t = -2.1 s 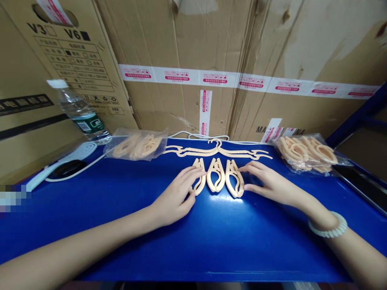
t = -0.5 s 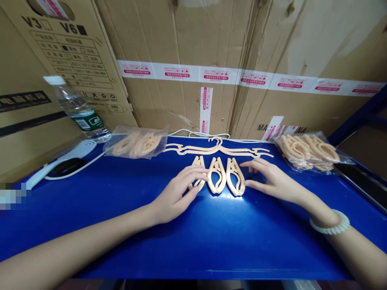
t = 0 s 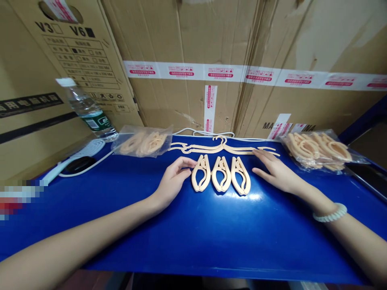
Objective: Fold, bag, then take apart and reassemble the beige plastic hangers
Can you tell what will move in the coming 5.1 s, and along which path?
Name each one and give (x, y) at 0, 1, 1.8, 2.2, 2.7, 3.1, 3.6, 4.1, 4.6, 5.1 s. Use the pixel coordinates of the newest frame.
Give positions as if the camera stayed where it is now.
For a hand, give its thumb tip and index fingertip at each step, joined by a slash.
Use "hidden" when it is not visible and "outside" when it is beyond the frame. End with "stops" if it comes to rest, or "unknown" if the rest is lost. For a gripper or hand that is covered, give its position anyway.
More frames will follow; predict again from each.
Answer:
beige plastic folding hanger: (223, 148) (226, 149) (241, 130) (231, 140) (221, 149) (221, 150) (222, 149) (227, 184) (221, 188) (225, 179)
left hand: (192, 170)/(195, 166) (193, 171)/(196, 168) (193, 170)/(193, 159) (192, 165)/(182, 148) (199, 169)/(201, 158) (198, 168)/(200, 158) (198, 167)/(200, 157) (203, 170)/(199, 155) (209, 179)/(200, 161) (210, 190)/(217, 172)
right hand: (252, 168)/(250, 152) (256, 161)/(252, 160) (268, 153)/(266, 150) (262, 160)/(260, 155) (258, 165)/(253, 161) (262, 164)/(253, 162) (261, 164)/(253, 152) (256, 168)/(256, 154) (240, 195)/(231, 196) (242, 192)/(232, 183)

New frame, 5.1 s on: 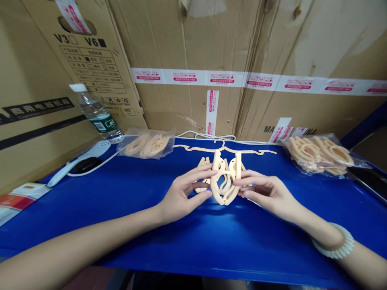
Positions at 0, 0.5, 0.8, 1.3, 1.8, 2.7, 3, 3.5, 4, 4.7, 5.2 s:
beige plastic folding hanger: (226, 180) (227, 181) (228, 183) (227, 182) (227, 176) (225, 181) (222, 186) (222, 189) (226, 187) (263, 180) (264, 182)
left hand: (211, 191)/(218, 174) (213, 203)/(222, 176) (214, 208)/(226, 182) (214, 200)/(222, 172) (214, 196)/(220, 167) (214, 203)/(224, 191) (213, 198)/(220, 197) (213, 199)/(219, 200) (217, 208)/(222, 178) (210, 199)/(222, 180) (216, 217)/(226, 190)
right hand: (242, 194)/(233, 185) (242, 194)/(233, 185) (241, 194)/(233, 188) (241, 197)/(230, 182) (243, 195)/(234, 177) (242, 205)/(228, 181) (242, 213)/(227, 186) (241, 216)/(225, 189) (242, 208)/(228, 184) (269, 185)/(258, 177) (274, 198)/(267, 183)

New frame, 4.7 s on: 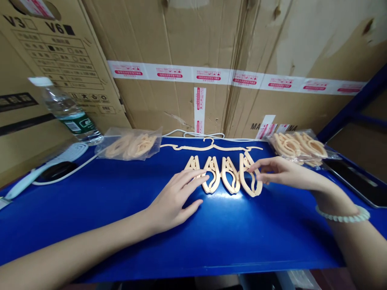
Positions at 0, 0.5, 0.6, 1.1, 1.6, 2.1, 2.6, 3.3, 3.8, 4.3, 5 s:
beige plastic folding hanger: (192, 168) (192, 168) (192, 168) (192, 168) (192, 168) (192, 168) (192, 168) (185, 167) (182, 166) (180, 169) (180, 169)
beige plastic folding hanger: (211, 175) (211, 175) (211, 175) (211, 174) (210, 174) (210, 174) (210, 173) (204, 168) stops
beige plastic folding hanger: (230, 176) (230, 176) (230, 176) (230, 176) (230, 176) (230, 176) (230, 176) (222, 174) stops
beige plastic folding hanger: (250, 175) (251, 176) (251, 176) (247, 175) (249, 175) (250, 175) (250, 176) (240, 171) stops
beige plastic folding hanger: (213, 146) (213, 146) (213, 146) (213, 146) (213, 146) (213, 146) (213, 146) (213, 146) (213, 146) (217, 147) (223, 143)
left hand: (199, 197)/(210, 177) (205, 215)/(214, 187) (206, 215)/(214, 187) unknown
right hand: (255, 179)/(245, 172) (260, 191)/(254, 177) (261, 190)/(251, 172) (248, 197)/(235, 172) (248, 193)/(235, 172) (247, 195)/(237, 170) (246, 198)/(237, 174) (234, 185)/(230, 163) (246, 154)/(243, 144) (251, 154)/(246, 150) (258, 152)/(262, 153)

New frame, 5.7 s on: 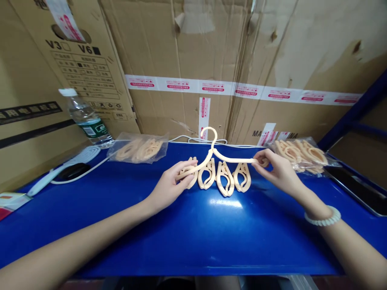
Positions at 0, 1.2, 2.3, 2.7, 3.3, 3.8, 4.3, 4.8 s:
beige plastic folding hanger: (212, 151) (208, 151) (213, 158) (214, 191) (212, 184) (212, 182) (214, 190) (259, 177)
left hand: (195, 174)/(197, 162) (191, 170)/(191, 165) (193, 171)/(190, 164) (198, 177)/(192, 163) (200, 185)/(204, 184) (204, 188)/(208, 177) (206, 202)/(214, 188) (206, 205)/(213, 190)
right hand: (253, 164)/(255, 162) (248, 167)/(245, 158) (248, 163)/(242, 159) (241, 170)/(245, 162) (230, 198)/(217, 184) (231, 197)/(219, 183) (232, 201)/(220, 193) (267, 185)/(257, 176)

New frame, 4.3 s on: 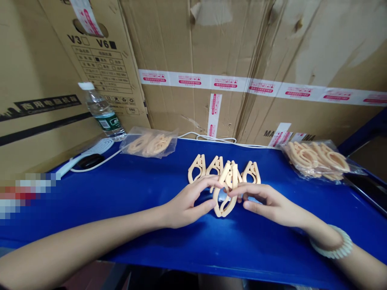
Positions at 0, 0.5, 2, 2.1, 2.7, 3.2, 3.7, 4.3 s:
beige plastic folding hanger: (197, 169) (197, 169) (196, 156) (195, 154) (197, 151) stops
beige plastic folding hanger: (215, 168) (215, 168) (213, 157) (211, 154) stops
beige plastic folding hanger: (234, 179) (234, 179) (228, 163) (227, 161) (224, 157) stops
beige plastic folding hanger: (251, 173) (251, 173) (243, 158) (241, 156) stops
beige plastic folding hanger: (226, 191) (271, 180) (259, 162) (258, 159) stops
clear plastic bag: (149, 142) (149, 142) (149, 142) (149, 142) (148, 142) (182, 143) (222, 189) (219, 188)
left hand: (215, 202)/(223, 188) (215, 204)/(223, 190) (217, 187)/(218, 163) (217, 180)/(218, 158) (175, 152)/(180, 139) (194, 166)/(199, 164) (218, 226)/(219, 229) (220, 217)/(224, 216)
right hand: (243, 203)/(229, 193) (280, 189)/(269, 179) (227, 177)/(225, 159) (226, 172)/(224, 156) (232, 188)/(227, 165) (251, 169)/(246, 152) (236, 187)/(233, 168) (233, 184)/(222, 172)

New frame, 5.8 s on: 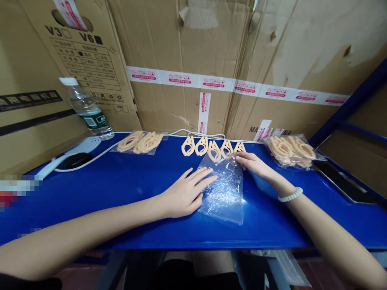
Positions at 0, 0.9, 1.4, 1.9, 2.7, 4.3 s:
beige plastic folding hanger: (227, 149) (227, 149) (227, 149) (227, 149) (227, 149) (237, 157)
beige plastic folding hanger: (239, 149) (239, 149) (241, 153) (252, 172) (232, 215) (230, 179)
clear plastic bag: (222, 189) (222, 183) (222, 192) (216, 199) (213, 197) (218, 199)
left hand: (200, 193)/(217, 178) (202, 195)/(212, 183) (205, 207)/(209, 202) (225, 265)/(227, 233) (224, 258)/(227, 232) (206, 254)/(212, 228)
right hand: (234, 158)/(231, 159) (242, 154)/(237, 152) (246, 154)/(234, 148) (269, 177)/(257, 170) (242, 245)/(233, 239) (251, 162)/(244, 157)

